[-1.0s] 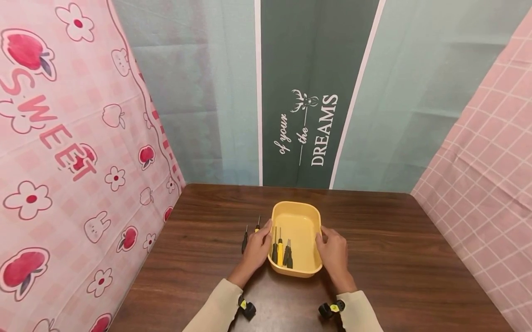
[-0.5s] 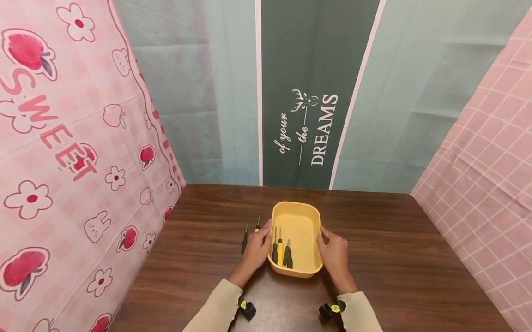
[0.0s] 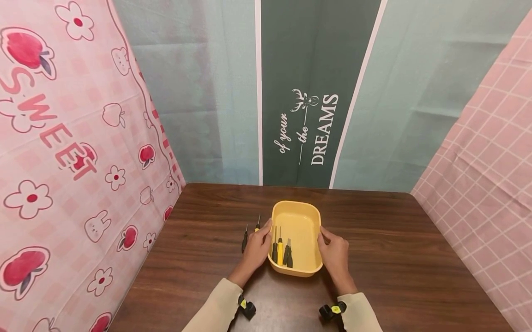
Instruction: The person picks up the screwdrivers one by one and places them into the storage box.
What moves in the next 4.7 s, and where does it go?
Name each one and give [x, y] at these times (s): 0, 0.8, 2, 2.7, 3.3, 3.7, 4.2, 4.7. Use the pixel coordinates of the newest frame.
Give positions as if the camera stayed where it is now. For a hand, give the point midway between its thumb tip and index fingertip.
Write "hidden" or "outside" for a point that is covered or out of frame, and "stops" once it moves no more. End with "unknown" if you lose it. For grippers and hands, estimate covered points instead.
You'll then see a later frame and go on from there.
left hand: [276, 228] [277, 227] [261, 224] [253, 224] [249, 236] [250, 237] stops

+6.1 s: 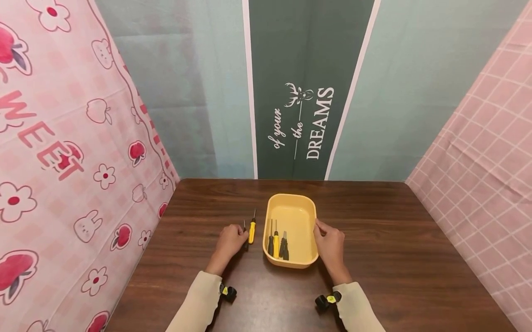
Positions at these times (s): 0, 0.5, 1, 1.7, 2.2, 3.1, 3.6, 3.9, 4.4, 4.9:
small black screwdriver: [245, 234] [248, 234] [251, 235] [259, 233] [262, 233] [268, 234] [271, 233] [273, 234] [282, 234] [286, 235]
left hand: [248, 239] [250, 237] [256, 236] [263, 237] [266, 237] [273, 238] [276, 239] [278, 239] [287, 240] [290, 242]

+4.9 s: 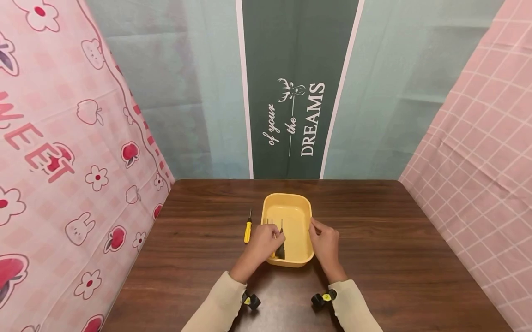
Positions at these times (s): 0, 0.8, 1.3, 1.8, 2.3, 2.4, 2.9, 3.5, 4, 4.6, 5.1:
small black screwdriver: [282, 233] [288, 237] [289, 238] [290, 240] [290, 241] [290, 241] [288, 242] [287, 245] hidden hidden hidden
left hand: [286, 240] [290, 244] [292, 245] [292, 248] stops

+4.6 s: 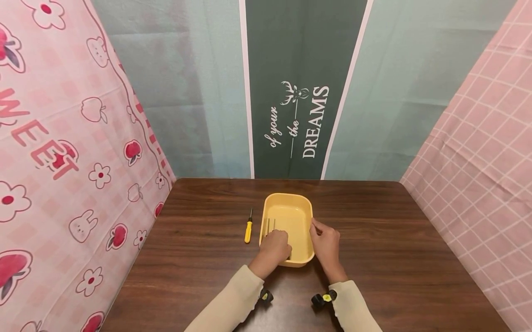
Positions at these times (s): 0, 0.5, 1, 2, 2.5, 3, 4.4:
left hand: [291, 250] [290, 250] [291, 246] [288, 230] [278, 223] [268, 224] [253, 224]

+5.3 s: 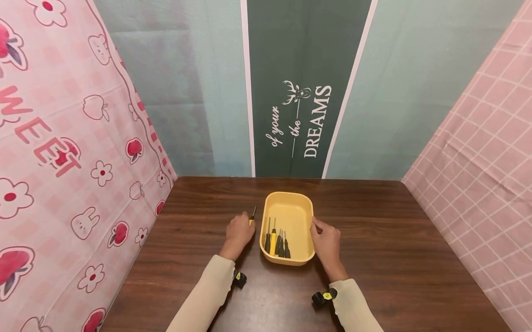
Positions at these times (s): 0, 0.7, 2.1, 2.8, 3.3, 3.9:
yellow-handled screwdriver: [251, 222] [251, 222] [250, 223] [255, 221] [258, 221] [266, 225]
left hand: [254, 223] [256, 227] [255, 227] [259, 224] [262, 224] [269, 228]

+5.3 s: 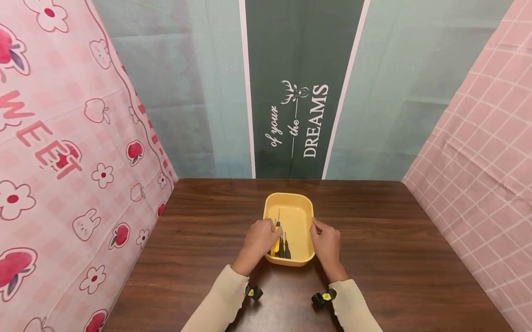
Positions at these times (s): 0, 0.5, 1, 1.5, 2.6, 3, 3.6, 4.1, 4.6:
yellow-handled screwdriver: [278, 231] [281, 233] [285, 235] [288, 238] [289, 239] stops
left hand: [281, 235] [284, 238] [287, 239] [291, 243] [294, 243] stops

